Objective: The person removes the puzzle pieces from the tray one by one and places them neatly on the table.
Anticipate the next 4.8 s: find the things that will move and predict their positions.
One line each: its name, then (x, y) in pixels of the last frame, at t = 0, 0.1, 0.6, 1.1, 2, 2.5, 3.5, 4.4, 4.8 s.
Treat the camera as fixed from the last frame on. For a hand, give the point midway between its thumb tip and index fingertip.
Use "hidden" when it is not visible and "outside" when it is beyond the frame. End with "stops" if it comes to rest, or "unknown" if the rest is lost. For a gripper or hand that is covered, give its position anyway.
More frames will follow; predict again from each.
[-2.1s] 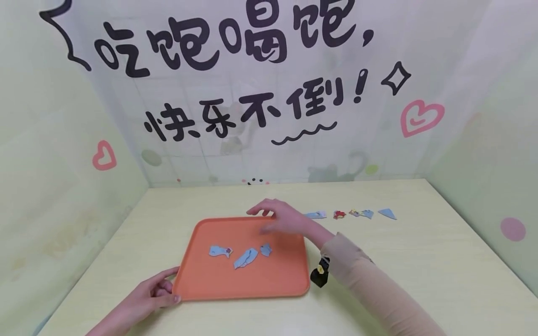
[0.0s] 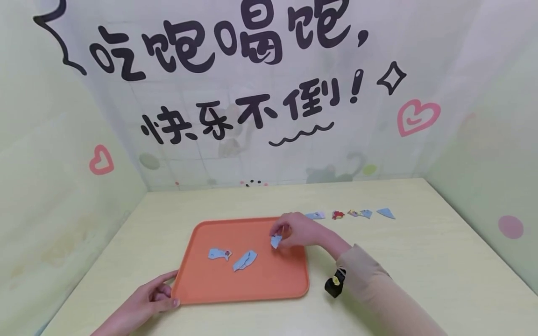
small star-shaped blue puzzle piece: (276, 241) (281, 238) (302, 227) (312, 236) (313, 245) stops
right hand: (266, 241) (271, 237) (292, 227) (302, 235) (303, 243) (302, 243) (303, 245) (260, 228) (237, 237)

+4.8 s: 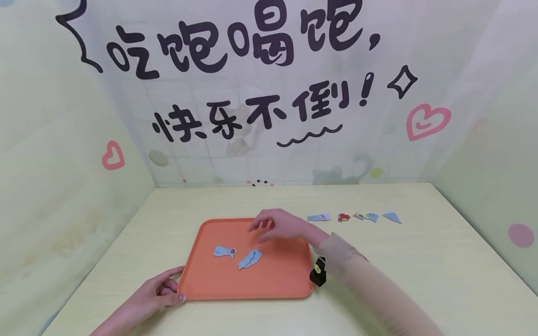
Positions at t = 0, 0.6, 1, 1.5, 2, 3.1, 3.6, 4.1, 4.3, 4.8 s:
narrow blue strip puzzle piece: (246, 259) (246, 259) (246, 259) (246, 257) (259, 242) (332, 230) (345, 243) (343, 246) stops
right hand: (244, 235) (237, 255) (238, 258) (239, 253) (251, 241) (323, 229) (336, 242) (334, 243) stops

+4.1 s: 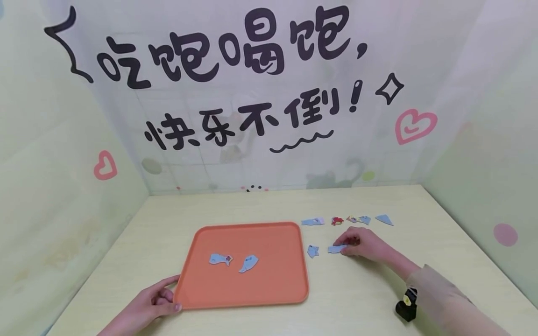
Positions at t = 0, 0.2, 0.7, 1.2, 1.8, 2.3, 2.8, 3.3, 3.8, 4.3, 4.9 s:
right hand: (328, 246) (328, 247) (324, 248) (325, 248) (325, 249) (320, 243) (295, 230) (265, 227) (240, 234) (237, 255) (241, 263)

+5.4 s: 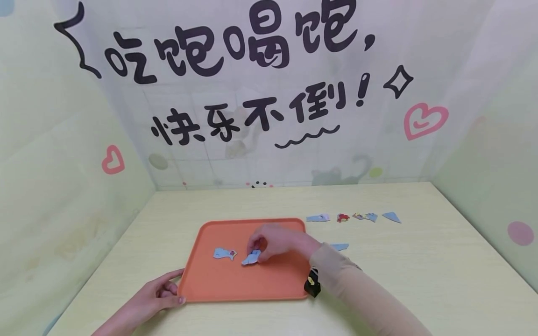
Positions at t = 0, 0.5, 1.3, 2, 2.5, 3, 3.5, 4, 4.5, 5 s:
curved pointed blue puzzle piece: (252, 258) (260, 241) (295, 224) (328, 225) (348, 229) (365, 232) (366, 240) (367, 245) stops
right hand: (244, 257) (253, 240) (287, 224) (321, 224) (340, 228) (356, 232) (358, 240) stops

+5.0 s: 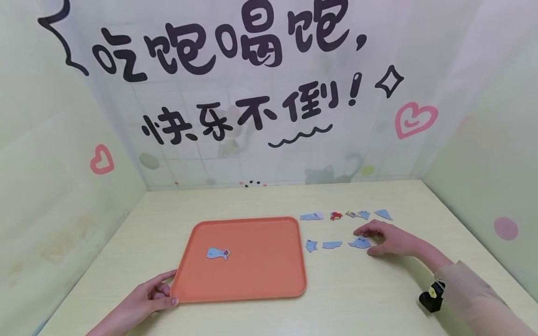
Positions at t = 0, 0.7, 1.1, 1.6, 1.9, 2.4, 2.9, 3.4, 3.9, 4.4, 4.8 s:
right hand: (351, 242) (349, 241) (333, 223) (292, 210) (262, 209) (218, 222) (203, 245) (210, 253) (210, 257) (212, 257) (218, 252)

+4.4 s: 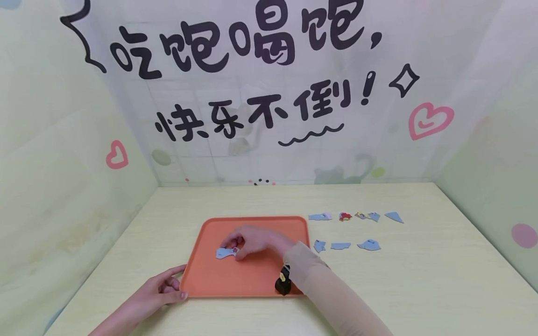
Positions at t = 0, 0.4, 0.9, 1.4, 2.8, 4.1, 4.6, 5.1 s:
blue puzzle piece with red spot: (227, 252) (233, 248) (251, 241) (269, 231) (376, 232) (402, 240) stops
right hand: (221, 253) (227, 248) (243, 241) (263, 230) (368, 233) (394, 240) stops

